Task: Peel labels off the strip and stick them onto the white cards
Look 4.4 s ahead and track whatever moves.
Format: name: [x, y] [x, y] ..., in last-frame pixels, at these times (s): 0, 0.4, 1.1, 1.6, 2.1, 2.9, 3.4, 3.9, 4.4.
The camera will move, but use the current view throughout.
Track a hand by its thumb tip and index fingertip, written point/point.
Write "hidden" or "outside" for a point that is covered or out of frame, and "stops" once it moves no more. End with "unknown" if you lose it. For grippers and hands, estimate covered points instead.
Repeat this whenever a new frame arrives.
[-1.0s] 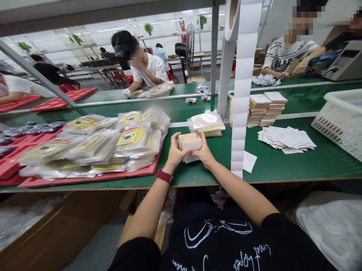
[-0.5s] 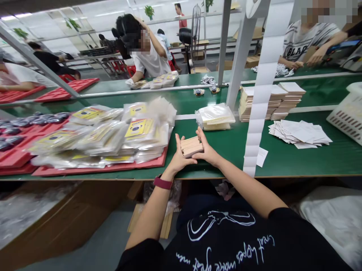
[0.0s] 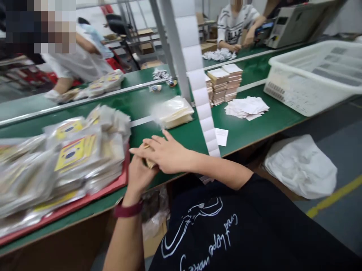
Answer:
stack of yellow-edged white cards: [149, 159] [203, 172] [261, 130] [251, 126] [249, 126] [227, 119] [224, 122] [226, 124] [224, 125]
single white card: [221, 137] [221, 137] [222, 135] [222, 149] [221, 137] [220, 119] [226, 116] [230, 114] [235, 112]
left hand: [163, 160]/[154, 141] [202, 181]/[202, 144] [225, 149]/[221, 129] [209, 157]/[212, 149] unknown
right hand: [158, 158]/[136, 149] [209, 180]/[192, 150] [273, 129]/[267, 127] [256, 127]/[261, 118] [254, 126]/[258, 120] [225, 124]/[230, 113] [221, 133]/[230, 108] [223, 131]/[233, 108] [238, 119]/[238, 110]

